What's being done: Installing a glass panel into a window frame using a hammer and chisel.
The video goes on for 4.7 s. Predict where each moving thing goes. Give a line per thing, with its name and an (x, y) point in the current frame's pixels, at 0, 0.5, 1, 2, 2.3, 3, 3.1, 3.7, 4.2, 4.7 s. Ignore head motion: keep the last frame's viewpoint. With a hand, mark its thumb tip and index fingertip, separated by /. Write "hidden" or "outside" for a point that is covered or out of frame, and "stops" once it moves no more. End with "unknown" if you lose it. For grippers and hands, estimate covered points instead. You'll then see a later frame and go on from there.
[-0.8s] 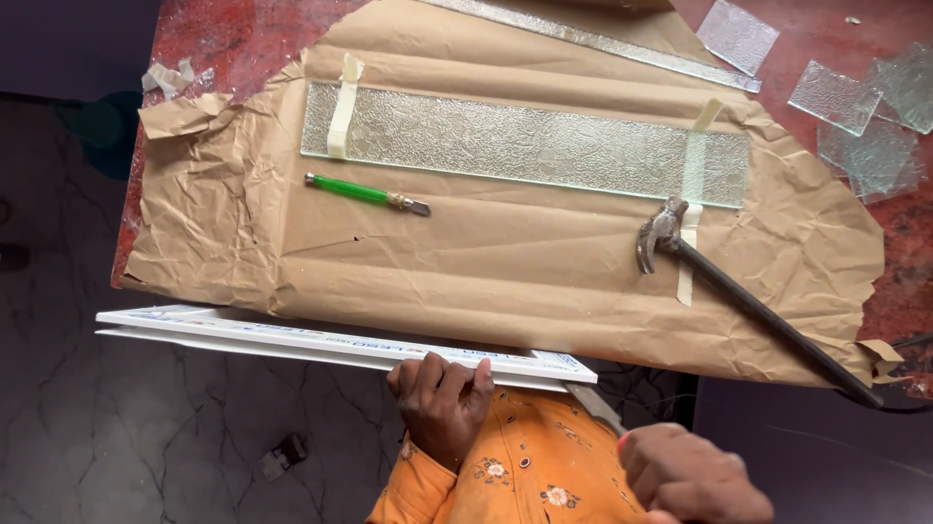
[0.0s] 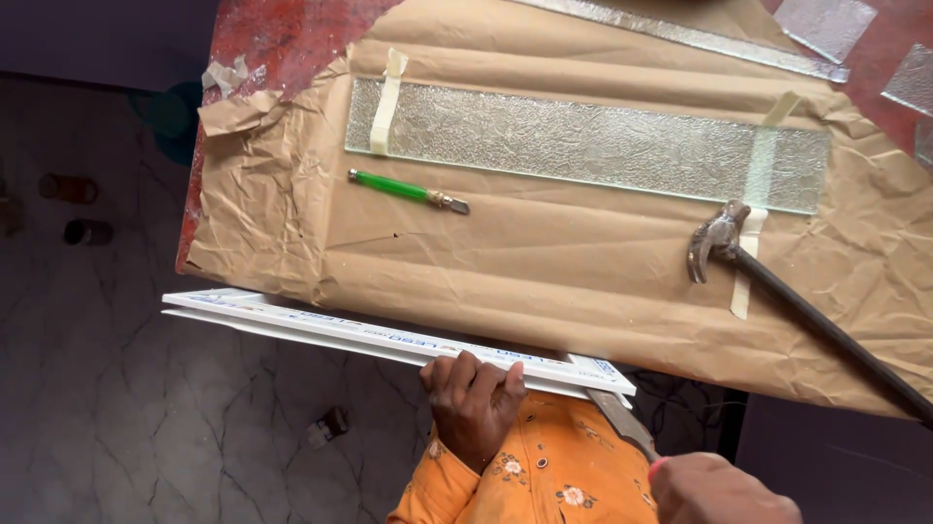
white window frame: (401, 346) (404, 342) (402, 348) (395, 341) (386, 337) (384, 342) (382, 346) (379, 348) (377, 349) (363, 346)
chisel with green and red handle: (649, 454) (684, 446) (599, 467) (594, 449) (663, 441) (573, 475) (583, 481) (610, 499) (579, 490) (672, 420)
right hand: outside/(695, 523) (739, 508)/(733, 508) outside (581, 517)/outside (612, 426)/(640, 447) outside outside outside outside (610, 410)/(626, 430)

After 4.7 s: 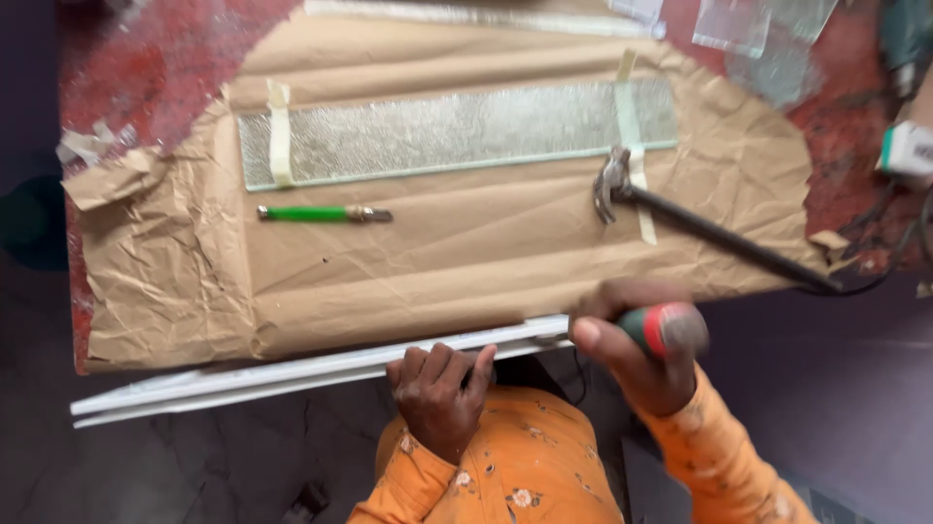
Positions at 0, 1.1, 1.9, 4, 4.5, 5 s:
white window frame: (328, 371) (343, 367) (379, 373) (425, 393) (341, 437) outside
chisel with green and red handle: (634, 329) (638, 371) (895, 340) hidden hidden hidden
left hand: (493, 350)/(471, 368) (497, 353)/(472, 362) (486, 363)/(468, 333) (456, 360)/(380, 407) (302, 463)/(250, 485) outside
right hand: (583, 339)/(600, 354) (578, 378)/(572, 343) (809, 341)/(803, 329) (460, 349)/(389, 384) unknown

